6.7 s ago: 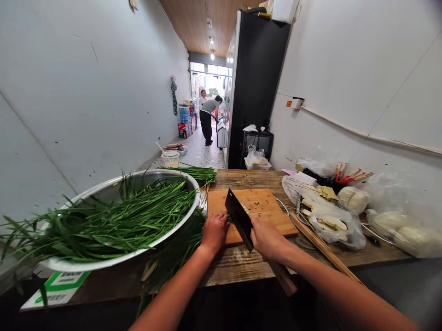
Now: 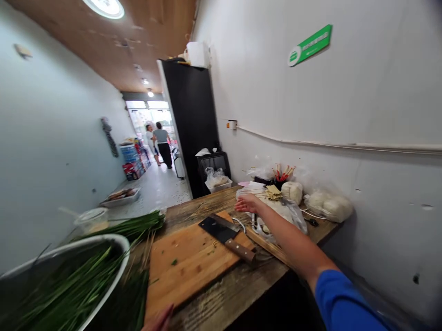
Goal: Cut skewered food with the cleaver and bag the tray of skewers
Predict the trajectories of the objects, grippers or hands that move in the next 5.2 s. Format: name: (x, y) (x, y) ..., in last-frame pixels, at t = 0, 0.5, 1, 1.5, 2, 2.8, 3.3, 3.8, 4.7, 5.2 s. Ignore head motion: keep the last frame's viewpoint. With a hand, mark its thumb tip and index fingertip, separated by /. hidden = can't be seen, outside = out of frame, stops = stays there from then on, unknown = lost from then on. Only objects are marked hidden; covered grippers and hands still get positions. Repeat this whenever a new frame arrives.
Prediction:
cleaver with wooden handle: (225, 235) (225, 235) (225, 235) (225, 235) (226, 234) (208, 244) (221, 233) (221, 229) stops
right hand: (236, 199)/(235, 204) (230, 259)/(231, 252) (228, 253)/(224, 244) (213, 247)/(212, 226) (228, 244)/(228, 235) (209, 263)/(211, 245) (224, 243)/(226, 234) (212, 283)/(200, 269) (201, 306)/(187, 306) (235, 275)/(223, 280)

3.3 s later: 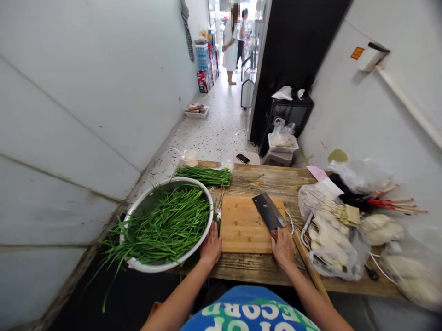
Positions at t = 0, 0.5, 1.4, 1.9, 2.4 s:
left hand: (220, 238)/(217, 224) (213, 259)/(209, 244) (216, 252)/(210, 238) (221, 261)/(230, 252) (231, 246)/(235, 240)
right hand: (276, 238)/(278, 229) (258, 254)/(253, 240) (254, 275)/(246, 268) (279, 276)/(271, 273) (322, 259)/(324, 252)

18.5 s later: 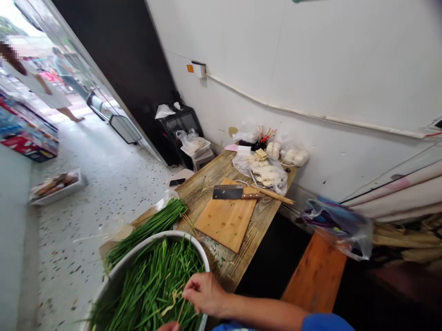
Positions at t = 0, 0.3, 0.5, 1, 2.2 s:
single bamboo skewer: hidden hidden hidden (260, 266) (303, 199)
withered yellow chive leaf: (173, 300) (183, 287) hidden hidden hidden
right hand: (183, 294)/(183, 293) (202, 263)/(208, 268) (196, 285)/(190, 275) (269, 273)/(259, 273) (319, 208)/(312, 209)

